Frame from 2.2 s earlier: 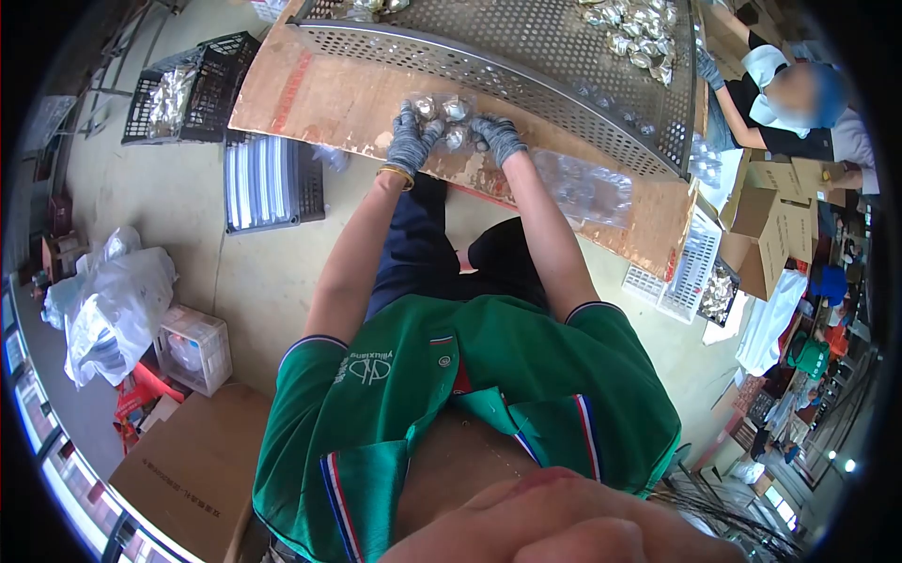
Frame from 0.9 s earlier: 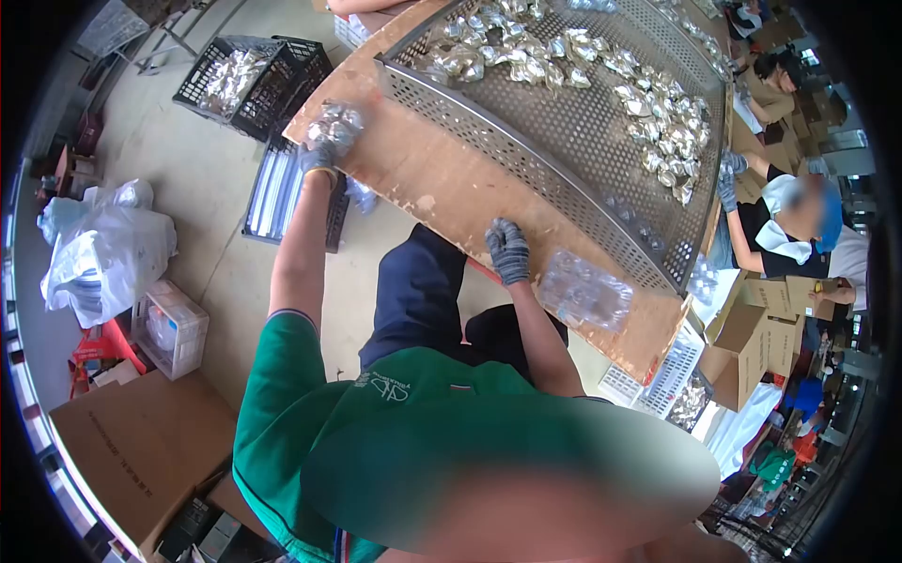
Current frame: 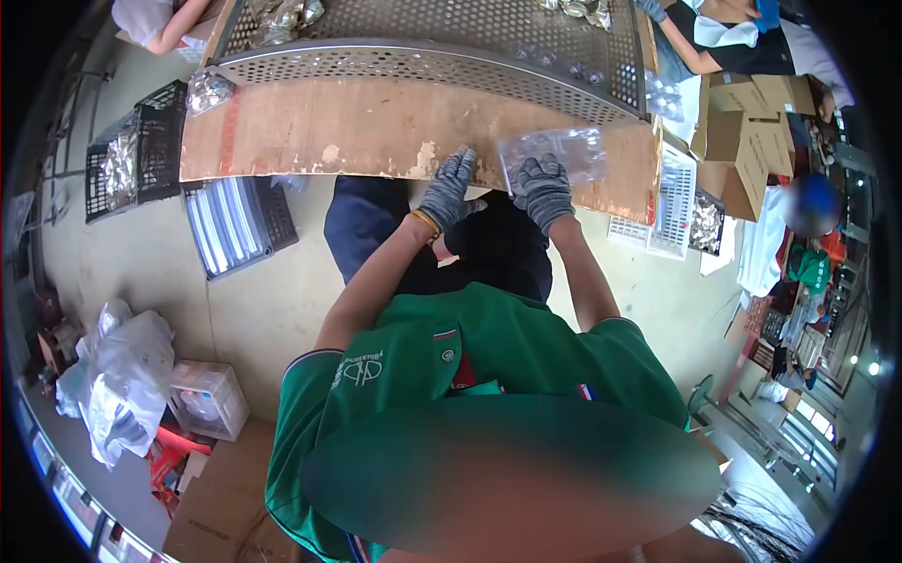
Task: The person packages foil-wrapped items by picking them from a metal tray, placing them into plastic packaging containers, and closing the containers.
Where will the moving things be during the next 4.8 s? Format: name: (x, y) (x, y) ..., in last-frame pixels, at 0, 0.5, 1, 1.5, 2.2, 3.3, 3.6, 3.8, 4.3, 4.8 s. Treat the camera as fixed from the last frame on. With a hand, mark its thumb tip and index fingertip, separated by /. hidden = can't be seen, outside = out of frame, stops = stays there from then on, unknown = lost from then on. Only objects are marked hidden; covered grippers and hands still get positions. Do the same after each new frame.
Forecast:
clear plastic clamshell container: hidden (525, 164) (556, 129) (415, 156) (386, 143) (354, 103) (352, 110) (354, 118) (353, 142) (350, 130)
stack of clear plastic containers: (554, 158) (537, 171) (514, 149) (526, 151) stops
foil-wrapped item: hidden hidden hidden hidden hidden hidden hidden (417, 58) (419, 15) (403, 18)
left hand: (482, 206)/(469, 152) (474, 188)/(474, 148) (477, 179)/(485, 166) (371, 164)/(381, 151) (337, 176)/(339, 164) (361, 145)/(340, 119) (356, 144)/(346, 129) (358, 139)/(350, 122) (361, 149)/(359, 126) (359, 137)/(352, 124)
right hand: (516, 192)/(519, 171) (496, 175)/(495, 164) (559, 153)/(563, 134) (419, 213)/(402, 213) (438, 122)/(438, 122) (405, 14)/(403, 18) (427, 52)/(421, 46) (424, 62)/(415, 51) (422, 13)/(420, 10) (415, 29)/(410, 4)

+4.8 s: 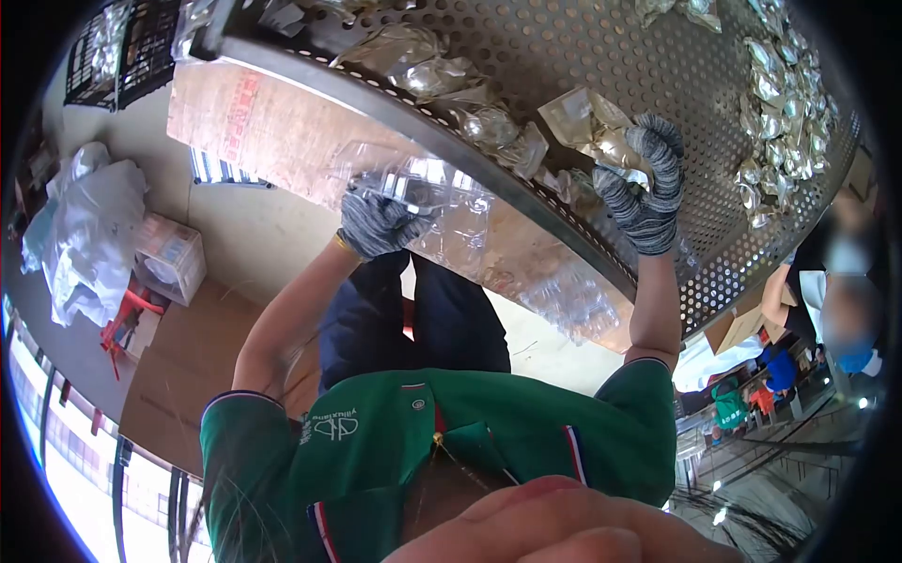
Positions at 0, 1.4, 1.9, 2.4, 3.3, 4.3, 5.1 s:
clear plastic clamshell container: (420, 200) (388, 147) (389, 130) (410, 117) (413, 203) (412, 183) (415, 186)
foil-wrapped item: (603, 138) (397, 238) (378, 232) (383, 227) (391, 220) hidden hidden
left hand: (426, 217)/(425, 194) (412, 186)/(420, 155) (398, 174)/(388, 137) (392, 163)/(386, 136) (394, 236)/(382, 214) (426, 226)/(424, 216) (429, 226)/(428, 211)
right hand: (600, 175)/(634, 137) (395, 256)/(404, 220) (380, 251)/(383, 225) (371, 226)/(383, 186) (404, 213)/(411, 200) (587, 171)/(588, 156) (483, 286)/(492, 260)

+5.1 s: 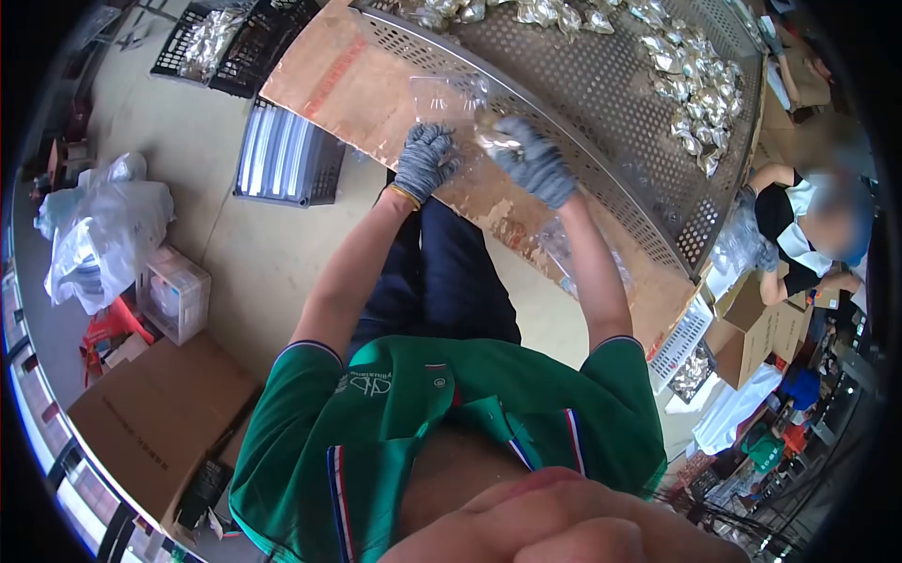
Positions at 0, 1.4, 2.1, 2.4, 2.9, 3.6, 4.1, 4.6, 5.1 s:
clear plastic clamshell container: (448, 124) (436, 118) (436, 121) (436, 119) (435, 121) (430, 125) (425, 124) (433, 117) (433, 117)
foil-wrapped item: (495, 138) (461, 138) stops
foil-wrapped item: hidden hidden hidden hidden (523, 120) (448, 180) (445, 173) hidden hidden
left hand: (455, 165)/(456, 143) (461, 159)/(458, 121) (465, 152)/(456, 128) (464, 150)/(457, 126) (462, 147)/(454, 124) (442, 142)/(450, 126) (446, 144)/(444, 127) (460, 149)/(447, 126) (457, 149)/(446, 126)
right hand: (503, 148)/(506, 125) (462, 147)/(460, 130) (511, 84)/(506, 89) (501, 76)/(497, 74) (506, 135)/(539, 116) (440, 195)/(454, 169) (449, 179)/(452, 165) (460, 178)/(460, 167) (457, 21)/outside

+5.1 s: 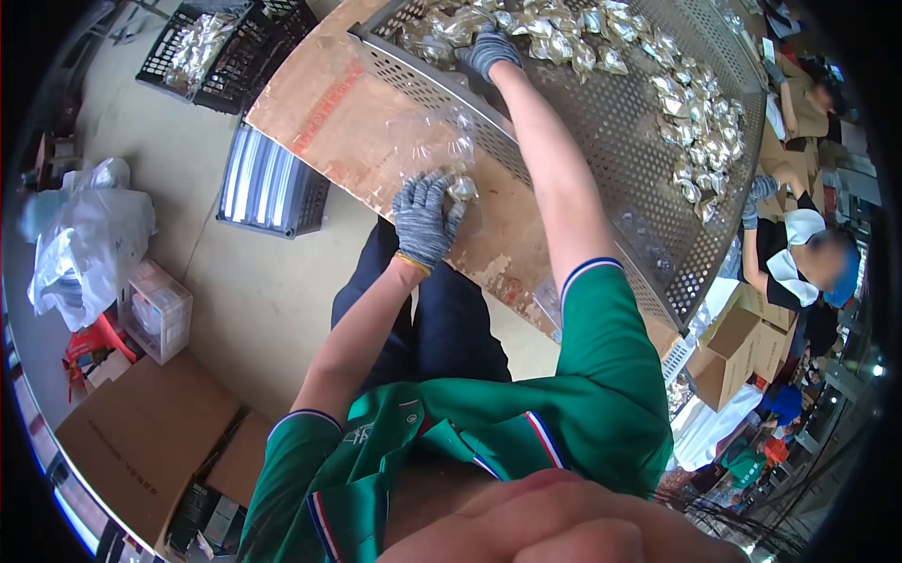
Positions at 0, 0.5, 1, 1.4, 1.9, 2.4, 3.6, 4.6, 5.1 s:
clear plastic clamshell container: (435, 169) (436, 173) (440, 174) (441, 172) (436, 172) (434, 172) (434, 192) (424, 222) (426, 223)
foil-wrapped item: (461, 187) (461, 188) (463, 182) (462, 182) (460, 179) (458, 181) (450, 207) stops
foil-wrapped item: hidden hidden hidden hidden hidden (436, 224) hidden (404, 236) hidden
foil-wrapped item: (472, 28) (535, 95) (471, 216) (472, 210) (465, 210) (458, 210) hidden (436, 242) (437, 241)
left hand: (459, 206)/(449, 181) (459, 203)/(450, 179) (459, 196)/(450, 173) (456, 194)/(449, 173) (451, 192)/(445, 173) (445, 248)/(442, 180) (448, 236)/(448, 197) (408, 265)/(392, 227) (414, 253)/(427, 231)
right hand: (465, 52)/(487, 24) (541, 103)/(533, 93) (476, 217)/(482, 193) (467, 208)/(473, 192) (448, 238)/(463, 199) (461, 216)/(467, 201) (460, 178)/(467, 156) (432, 245)/(445, 215) (433, 245)/(443, 221)

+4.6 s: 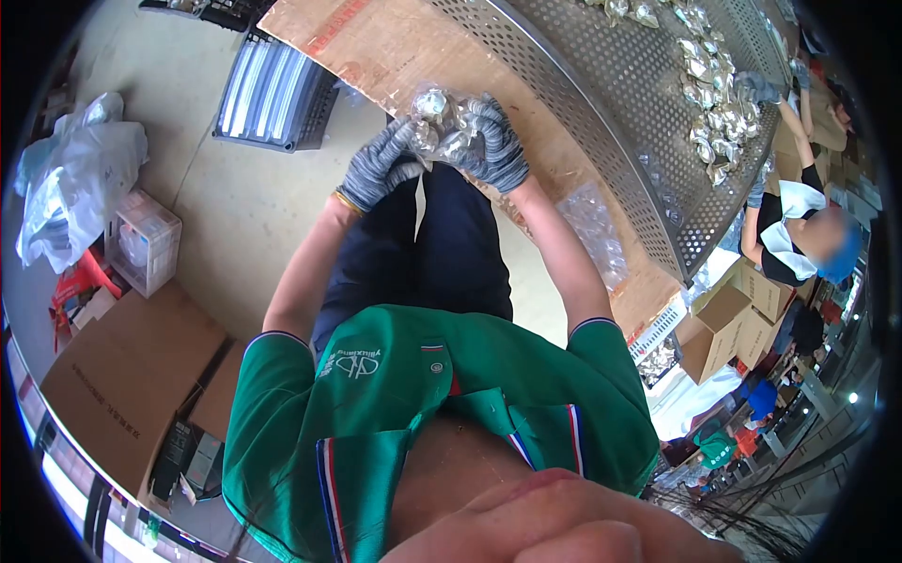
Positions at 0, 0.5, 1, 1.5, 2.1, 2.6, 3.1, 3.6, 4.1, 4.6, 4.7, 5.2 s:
clear plastic clamshell container: (444, 124) (447, 124) (452, 114) (458, 105) (457, 102) (458, 102) (451, 100) (451, 99) (332, 11) outside stops
stack of clear plastic containers: (593, 235) (593, 235) (593, 235) (593, 235) (593, 235) (593, 235) (593, 235) (593, 235) (593, 235) (593, 235) (586, 235) (578, 220)
foil-wrapped item: (430, 103) (434, 99) (434, 92) (444, 83) (442, 81) (442, 82) (432, 82) (429, 81) hidden hidden hidden hidden
foil-wrapped item: (467, 111) (468, 110) (474, 96) (482, 97) (483, 92) (482, 92) (474, 83) (470, 83) hidden hidden hidden hidden
foil-wrapped item: (421, 137) hidden hidden hidden hidden hidden (436, 117) (434, 115) hidden hidden hidden hidden
foil-wrapped item: (455, 145) (456, 144) (469, 128) (464, 124) (471, 120) (471, 116) (469, 110) (468, 112) hidden hidden hidden hidden
left hand: (421, 169)/(410, 125) (430, 155)/(448, 131) (444, 142)/(447, 122) (442, 130)/(456, 107) (451, 130)/(453, 108) (448, 129)/(450, 88) (426, 99)/(423, 100) (426, 97)/(424, 100) (309, 20)/(312, 23) (444, 106)/(450, 89) (517, 206)/(527, 173) (526, 226)/(539, 217)
right hand: (450, 148)/(469, 117) (451, 149)/(466, 123) (456, 147)/(468, 130) (452, 134)/(473, 115) (456, 142)/(466, 128) (456, 134)/(462, 120) (460, 132)/(461, 124) (482, 91)/(482, 88) (547, 223)/(563, 215) (539, 225)/(544, 218) (539, 224)/(543, 217) (606, 253)/(610, 237)

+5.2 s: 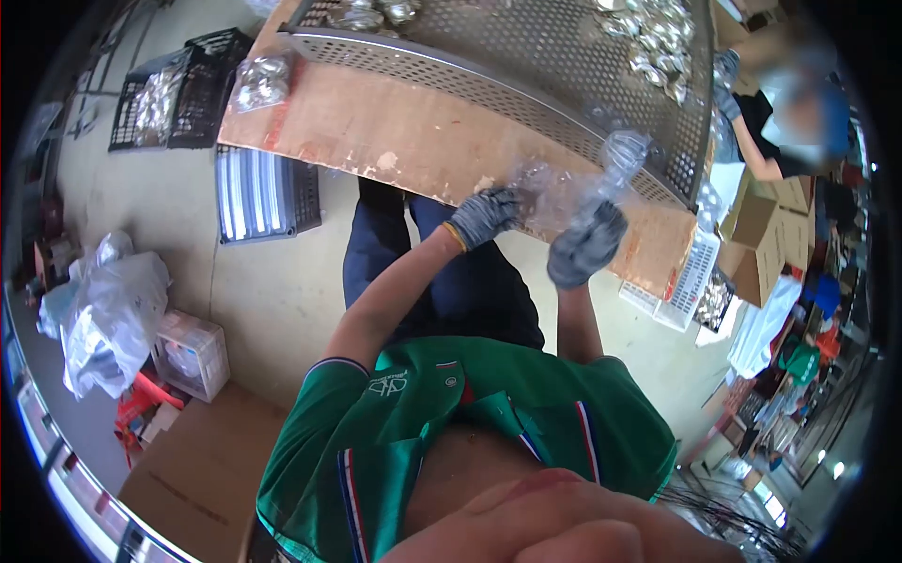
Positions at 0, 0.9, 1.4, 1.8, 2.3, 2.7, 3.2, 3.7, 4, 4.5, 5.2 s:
stack of clear plastic containers: (552, 197) (511, 164) stops
clear plastic clamshell container: (610, 180) (422, 142) (397, 129) (397, 125) (418, 126) (423, 125) (415, 126) (410, 133) stops
foil-wrapped item: hidden (393, 7) (404, 6) (399, 139) (406, 151) (408, 156) (412, 150) (415, 145) stops
foil-wrapped item: hidden hidden hidden hidden hidden hidden hidden (338, 15) (400, 21) (451, 52) (443, 142)
left hand: (514, 224)/(521, 210) (394, 162)/(397, 148) (379, 154)/(378, 135) (391, 155)/(383, 137) (397, 160)/(396, 137) (398, 162)/(398, 137) (417, 160)/(411, 131) (420, 167)/(425, 139) stops
right hand: (574, 214)/(571, 197) (401, 19)/(397, 7) (400, 15)/(398, 5) (412, 150)/(406, 125) (411, 152)/(405, 136) (409, 156)/(408, 147) (418, 147)/(411, 135) (344, 14)/(350, 11) (403, 26)/(397, 25) (447, 56)/(450, 38) (445, 148)/(446, 120)

